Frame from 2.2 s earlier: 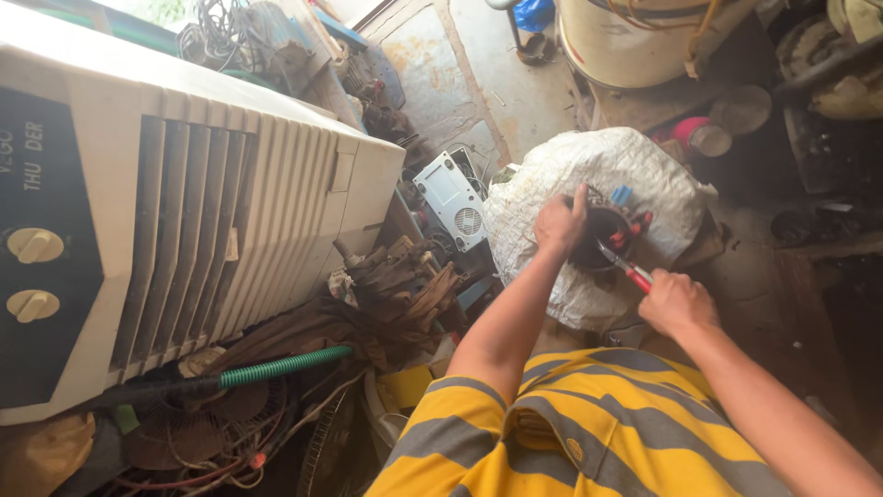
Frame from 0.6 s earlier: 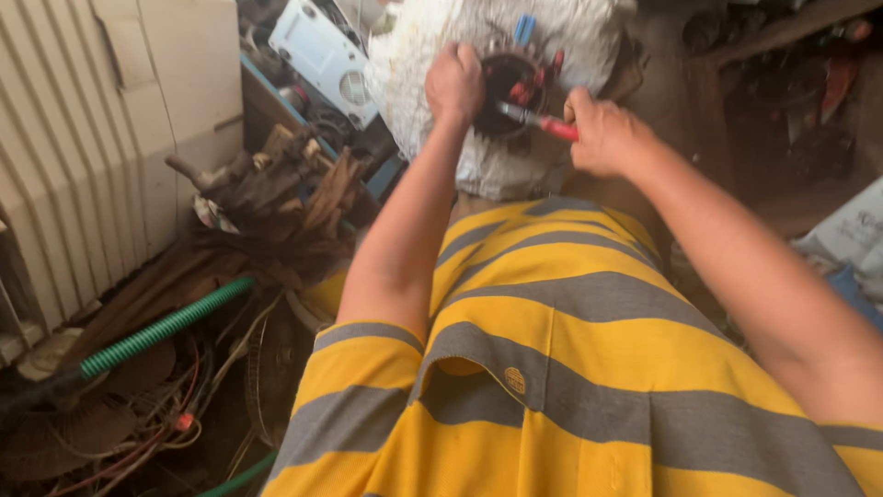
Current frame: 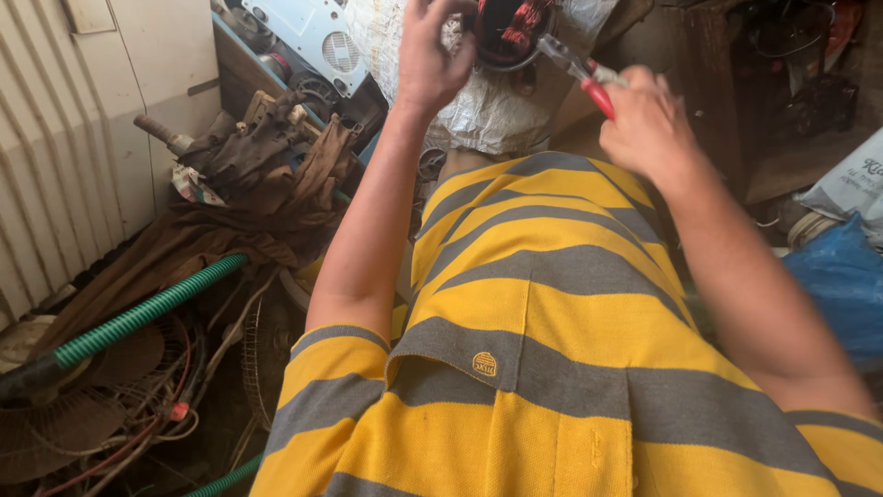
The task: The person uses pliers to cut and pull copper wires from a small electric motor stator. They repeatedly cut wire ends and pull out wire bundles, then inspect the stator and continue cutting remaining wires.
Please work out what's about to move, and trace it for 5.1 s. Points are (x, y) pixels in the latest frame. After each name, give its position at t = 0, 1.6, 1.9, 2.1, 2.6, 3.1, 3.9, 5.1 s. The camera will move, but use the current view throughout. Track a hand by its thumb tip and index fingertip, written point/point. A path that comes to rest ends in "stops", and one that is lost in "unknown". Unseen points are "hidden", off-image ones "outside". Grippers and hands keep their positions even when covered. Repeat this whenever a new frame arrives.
pliers with red and white handles: (585, 77) (555, 64) (574, 76) (583, 76) (585, 86) (574, 101) (532, 97) (542, 139)
finned motor stator with copper wires: (505, 30) (486, 72) (500, 68) (508, 66) (532, 60) (527, 55) (498, 51) (507, 52)
left hand: (466, 35)/(468, 9) (429, 69)/(429, 73) unknown
right hand: (609, 121)/(596, 96) (584, 103)/(574, 83) (608, 107)/(585, 93) (616, 114)/(594, 101) (611, 132)/(604, 100) (585, 157)/(591, 105) (528, 112)/(561, 130) (565, 159)/(570, 144)

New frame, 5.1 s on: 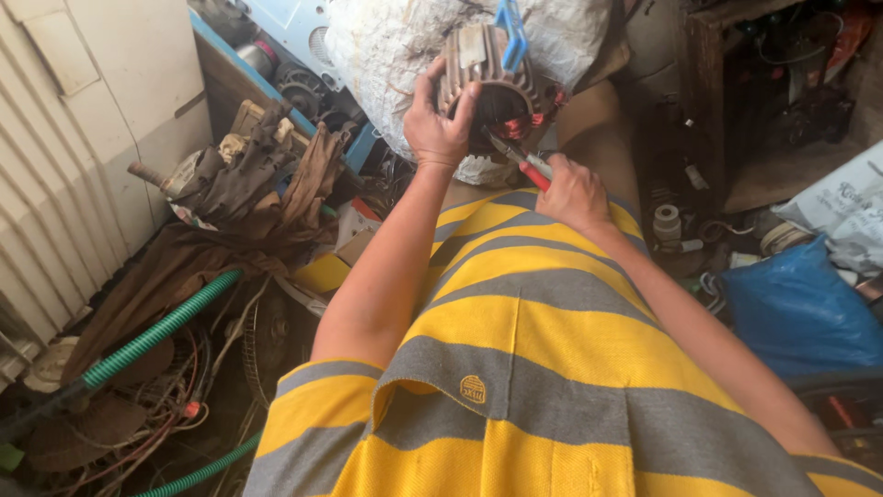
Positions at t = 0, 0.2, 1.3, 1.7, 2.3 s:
pliers with red and white handles: (526, 164) (533, 158) (516, 160) (522, 144) (521, 132)
finned motor stator with copper wires: (490, 94) (497, 93) (486, 85) (487, 82) (476, 82)
left hand: (473, 86)/(442, 62) (467, 51)/(445, 53) (457, 42)/(449, 44) (466, 22)/(454, 26) outside
right hand: (546, 185)/(553, 170) (554, 182)/(561, 170) (532, 174)/(538, 162) (553, 158)/(551, 144) (550, 158)/(543, 141)

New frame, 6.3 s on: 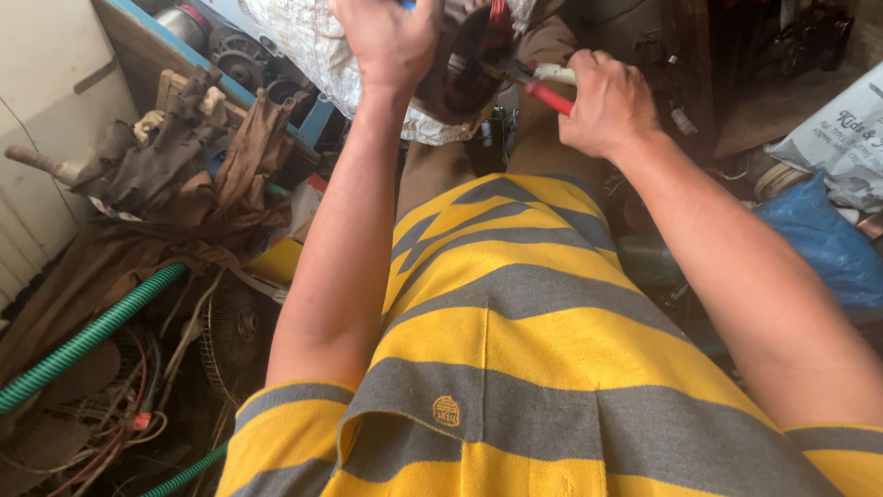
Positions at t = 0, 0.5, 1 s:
pliers with red and white handles: (535, 81) (518, 72) (499, 81)
right hand: (568, 110)/(580, 75) (553, 96)/(553, 67) (535, 103)/(547, 69)

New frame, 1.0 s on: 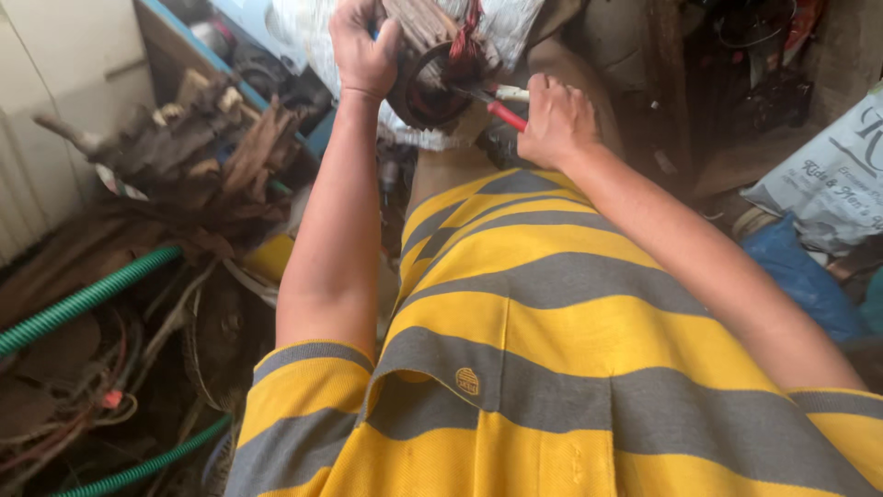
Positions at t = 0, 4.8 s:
finned motor stator with copper wires: (435, 69) (466, 67)
left hand: (397, 10)/(386, 8) outside
right hand: (528, 124)/(540, 95) (479, 108)/(500, 95)

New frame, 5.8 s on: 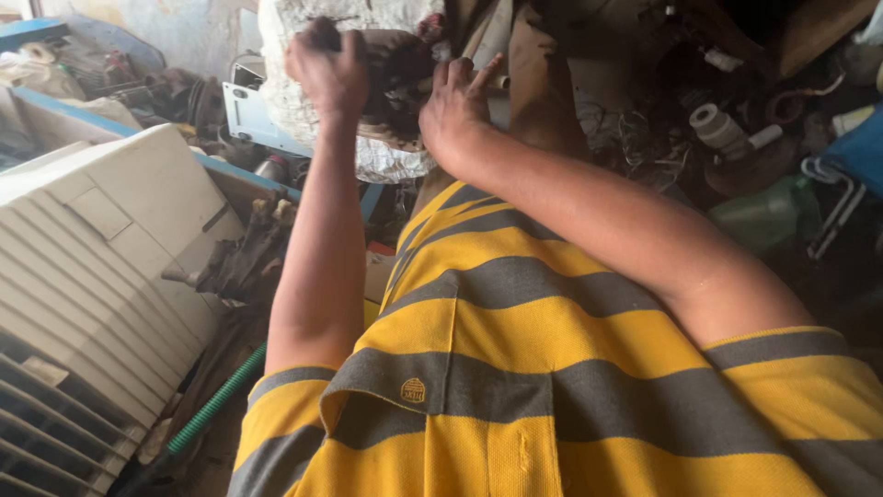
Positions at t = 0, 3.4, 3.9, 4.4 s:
pliers with red and white handles: (476, 80) (479, 89) (441, 87) (445, 83)
right hand: (433, 119)/(447, 103) (510, 116)/(496, 94) (461, 110)/(474, 107) (460, 103)/(467, 78)

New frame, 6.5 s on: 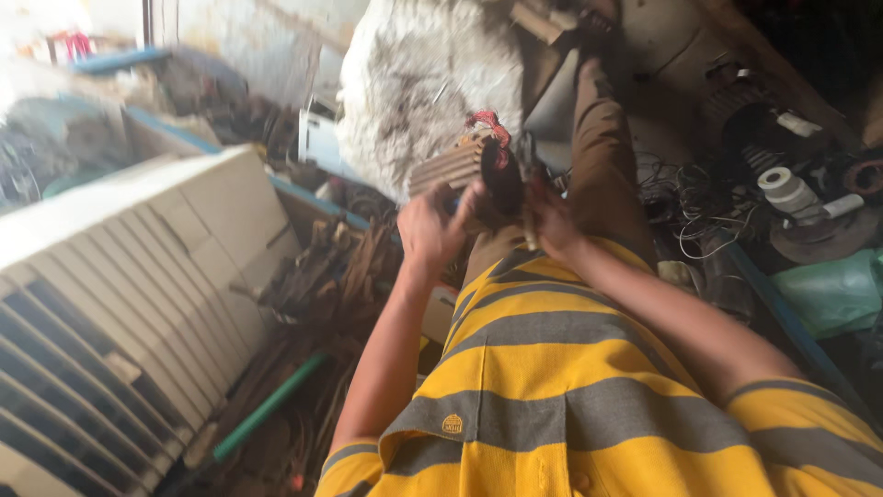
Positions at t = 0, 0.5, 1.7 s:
pliers with red and white handles: (531, 221) (564, 145) (598, 123)
finned motor stator with copper wires: (469, 177) (433, 209) (438, 141)
left hand: (478, 189)/(454, 205) (401, 211)/(422, 211) (484, 151)/(469, 161)
right hand: (529, 186)/(524, 167) (554, 179)/(558, 170) (585, 165)/(588, 158)

